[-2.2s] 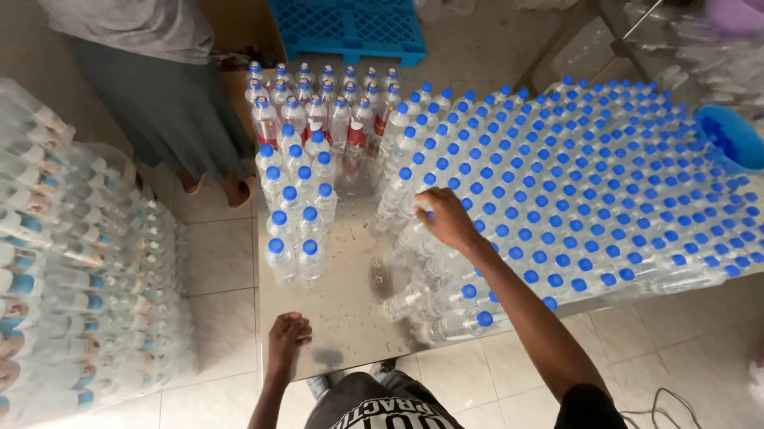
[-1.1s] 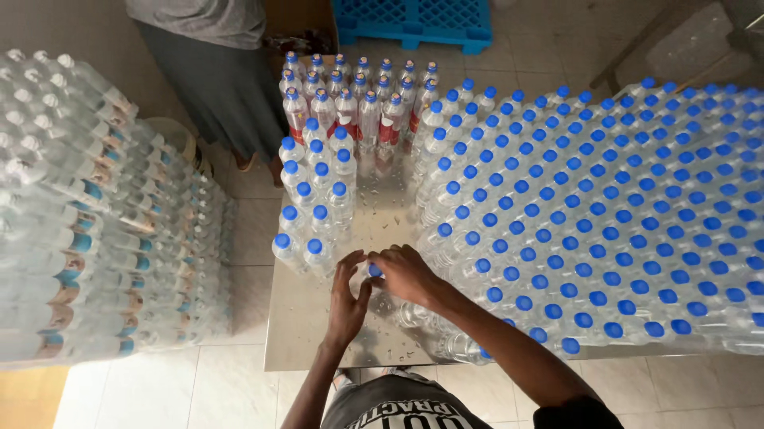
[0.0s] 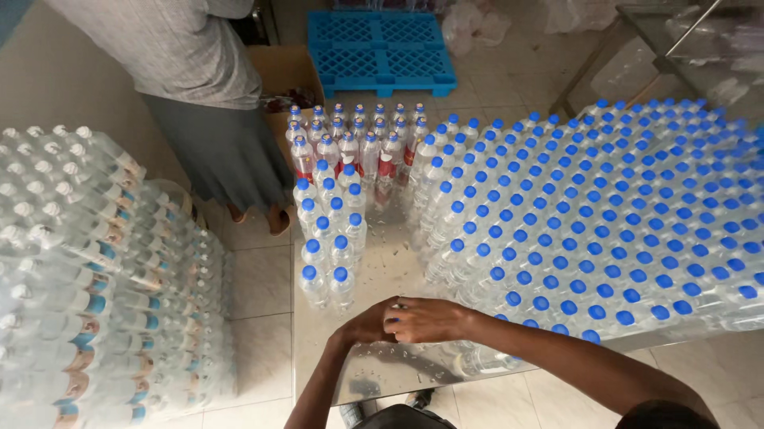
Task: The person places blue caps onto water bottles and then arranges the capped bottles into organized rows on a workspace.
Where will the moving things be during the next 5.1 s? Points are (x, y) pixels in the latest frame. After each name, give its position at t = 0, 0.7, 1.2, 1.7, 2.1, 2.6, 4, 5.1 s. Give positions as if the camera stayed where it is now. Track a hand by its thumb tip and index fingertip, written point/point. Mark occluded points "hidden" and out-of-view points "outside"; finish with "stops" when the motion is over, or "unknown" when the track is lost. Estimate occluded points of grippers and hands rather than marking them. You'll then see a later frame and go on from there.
blue bottle cap: hidden hidden (431, 323) (449, 346) hidden hidden hidden hidden
uncapped clear plastic bottle: hidden hidden hidden (439, 329) (435, 332) (439, 357) (422, 364) (421, 315)
left hand: (401, 345)/(410, 314) (393, 346)/(406, 312) (400, 342)/(411, 307) (406, 334)/(407, 299) (406, 331)/(407, 298) stops
right hand: (403, 326)/(410, 329) (390, 323)/(389, 314) (425, 338)/(424, 335) (417, 346)/(453, 325) (421, 334)/(442, 323) (438, 355)/(446, 355) (424, 367)/(445, 374) (410, 322)/(435, 312)

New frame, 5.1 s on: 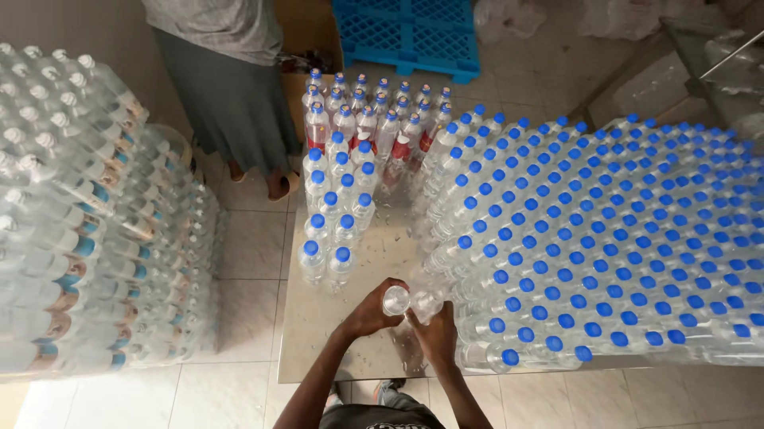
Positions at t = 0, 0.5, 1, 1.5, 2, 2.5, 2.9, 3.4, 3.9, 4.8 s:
clear plastic water bottle: (394, 303) (390, 309) (392, 311) (391, 316) (393, 315) (387, 312) (390, 304) (388, 319) (378, 354) (370, 382)
blue bottle cap: hidden (434, 359) (405, 307) (398, 309) (397, 305) (395, 299) (397, 295) (400, 313) (415, 346) (419, 345)
left hand: (403, 317)/(407, 290) (393, 327)/(405, 303) (374, 288)/(397, 281) (390, 302)/(397, 282) (389, 298)/(409, 293) (385, 345)/(370, 279) (399, 315)/(389, 278) (403, 334)/(394, 304) (384, 379)/(386, 319) (385, 397)/(395, 377)
right hand: (407, 311)/(433, 304) (428, 361)/(425, 351) (385, 312)/(400, 297) (400, 309)/(394, 293) (396, 303)/(392, 307) (401, 307)/(394, 290) (404, 308)/(405, 285) (403, 333)/(402, 303) (409, 334)/(401, 327) (413, 334)/(437, 351)

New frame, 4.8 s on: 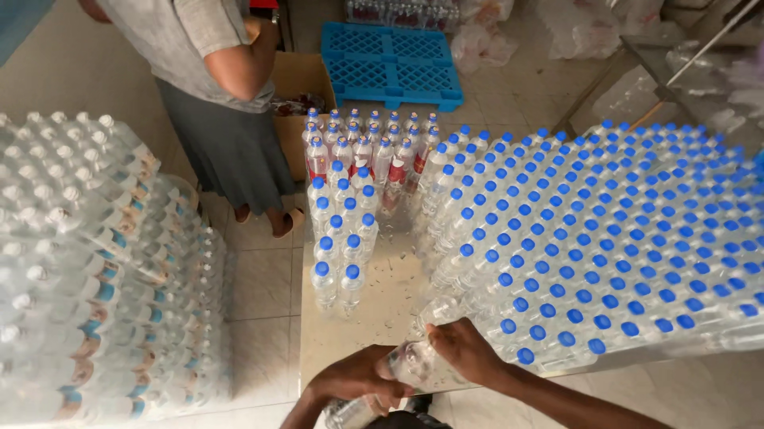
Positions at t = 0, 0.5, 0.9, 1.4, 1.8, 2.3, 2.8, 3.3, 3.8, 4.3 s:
clear plastic water bottle: (388, 379) (400, 371) (353, 349) (320, 320) (324, 310) (334, 305) stops
blue bottle cap: (431, 342) (433, 344) (390, 336) (321, 308) (324, 294) (331, 291) stops
uncapped clear plastic bottle: (438, 312) (438, 312) (438, 312) (438, 312) (438, 312) (438, 312) (439, 332) (614, 411) (695, 351) (703, 334)
clear plastic water bottle: (504, 353) (504, 353) (504, 353) (504, 353) (504, 353) (504, 353) (504, 353) (504, 353) (508, 357) (529, 349)
blue bottle cap: (525, 355) (525, 355) (525, 355) (525, 355) (525, 355) (525, 355) (525, 355) (525, 355) (531, 352) (542, 344)
left hand: (404, 395)/(411, 378) (404, 387)/(391, 349) (370, 361)/(359, 327) (338, 324)/(316, 298) (339, 316)/(301, 287) (339, 337)/(302, 311) (358, 371)/(348, 344) (402, 355)/(398, 329) (475, 387)/(458, 353) (500, 381)/(480, 351)
right hand: (424, 334)/(449, 350) (425, 335)/(449, 346) (382, 324)/(382, 327) (335, 330)/(328, 311) (513, 352)/(495, 322) (424, 319)/(446, 290) (417, 341)/(439, 310) (587, 415)/(636, 395) (671, 348)/(725, 352) (673, 336)/(720, 333)

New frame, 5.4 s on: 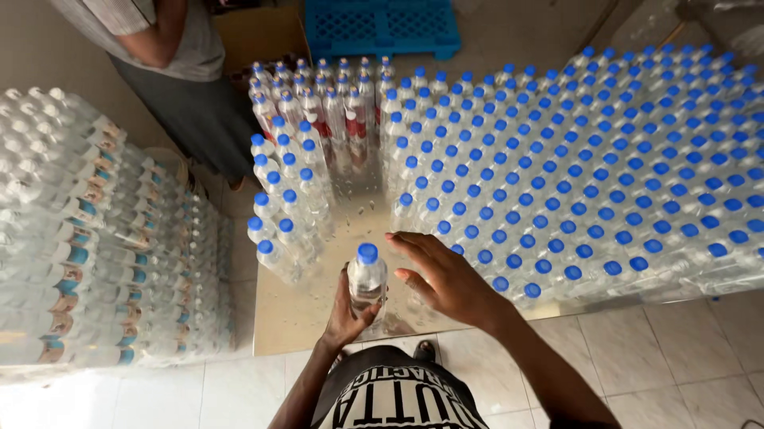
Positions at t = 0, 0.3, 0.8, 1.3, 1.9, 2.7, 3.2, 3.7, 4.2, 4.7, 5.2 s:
uncapped clear plastic bottle: hidden hidden hidden hidden hidden (657, 272) (674, 297) (464, 300) (445, 291) (462, 285) (467, 276)
clear plastic water bottle: (366, 282) (345, 289) (369, 300) (419, 294) (478, 315) (444, 263) (393, 254) (377, 266) (370, 270) (379, 268) (387, 265)
blue bottle cap: (368, 253) (344, 267) (382, 289) (461, 279) (661, 280) (668, 283) (606, 280) (465, 272) (449, 269) (461, 261) (476, 255)
left hand: (383, 303)/(356, 259) (368, 303)/(341, 262) (387, 313)/(374, 273) (416, 317)/(417, 270) (435, 339)/(458, 311) (447, 291)/(435, 259) (412, 270)/(383, 238) (401, 283)/(380, 248) (399, 281)/(379, 247) (402, 283)/(384, 249) (410, 283)/(393, 247)
right hand: (398, 272)/(385, 240) (384, 278)/(371, 247) (389, 297)/(386, 273) (434, 300)/(429, 264) (547, 323)/(546, 316) (636, 273)/(659, 267) (679, 316)/(662, 278) (453, 302)/(441, 269) (443, 294)/(442, 254) (454, 296)/(450, 259) (466, 296)/(458, 251)

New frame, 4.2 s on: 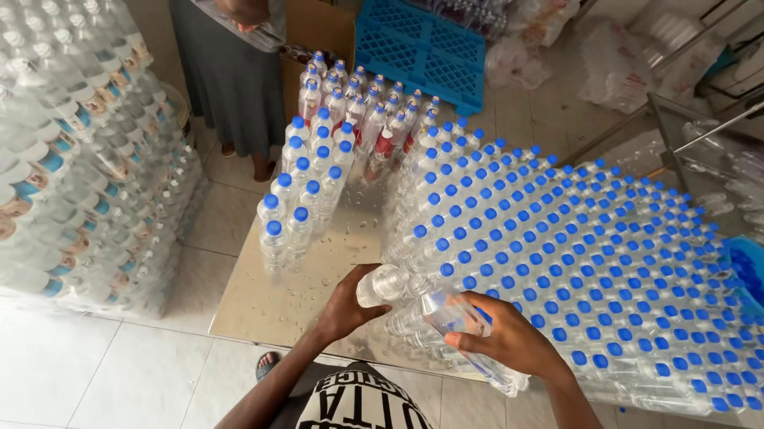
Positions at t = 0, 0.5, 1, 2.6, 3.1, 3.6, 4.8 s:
uncapped clear plastic bottle: (468, 334) (479, 336) (480, 330) (586, 381) hidden hidden hidden
clear plastic water bottle: (380, 287) (383, 290) (391, 290) (391, 296) (362, 272) (366, 269) (407, 311)
blue bottle cap: (483, 315) (490, 316) (498, 316) hidden hidden hidden (431, 300)
left hand: (391, 306)/(381, 267) (391, 309)/(384, 270) (400, 311)/(394, 271) (421, 311)/(406, 299) (384, 285)/(362, 273) (386, 291)/(366, 261) (415, 331)/(409, 290)
right hand: (447, 335)/(447, 295) (457, 340)/(453, 302) (464, 343)/(463, 297) (577, 372)/(608, 389) unknown

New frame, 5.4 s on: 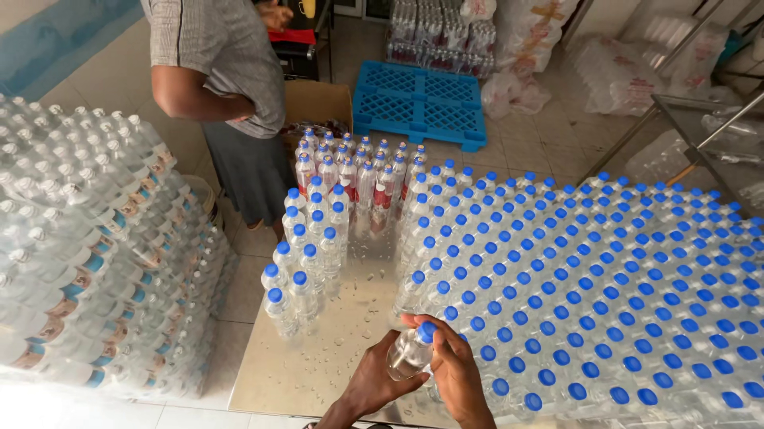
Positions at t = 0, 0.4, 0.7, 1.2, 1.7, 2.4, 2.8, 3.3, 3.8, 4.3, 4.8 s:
clear plastic water bottle: (408, 354) (414, 355) (418, 358) (372, 403) (369, 420) (360, 397) (361, 342) (341, 285) (328, 284) stops
blue bottle cap: (426, 332) (432, 333) (438, 333) (436, 408) (434, 403) hidden hidden (345, 267) (327, 263) stops
blue-capped water bottle: (408, 297) (408, 297) (408, 297) (408, 297) (408, 297) (408, 297) (408, 297) (408, 297) (408, 297) (407, 302) (367, 344)
left hand: (427, 376)/(411, 344) (430, 381)/(413, 347) (430, 385)/(412, 359) (369, 428)/(408, 408) (370, 428)/outside (388, 401)/(404, 378) (369, 364)/(356, 309) (351, 351)/(338, 317) (351, 376)/(345, 354) (383, 355)/(378, 329) (362, 320)/(375, 314)
right hand: (434, 333)/(414, 320) (441, 337)/(433, 310) (436, 342)/(439, 328) (428, 427)/(440, 395) (426, 425)/(436, 392) (417, 323)/(437, 356) (365, 303)/(387, 319) (333, 270)/(340, 267) (374, 264)/(383, 254) (407, 291)/(409, 283) (363, 338)/(362, 322)

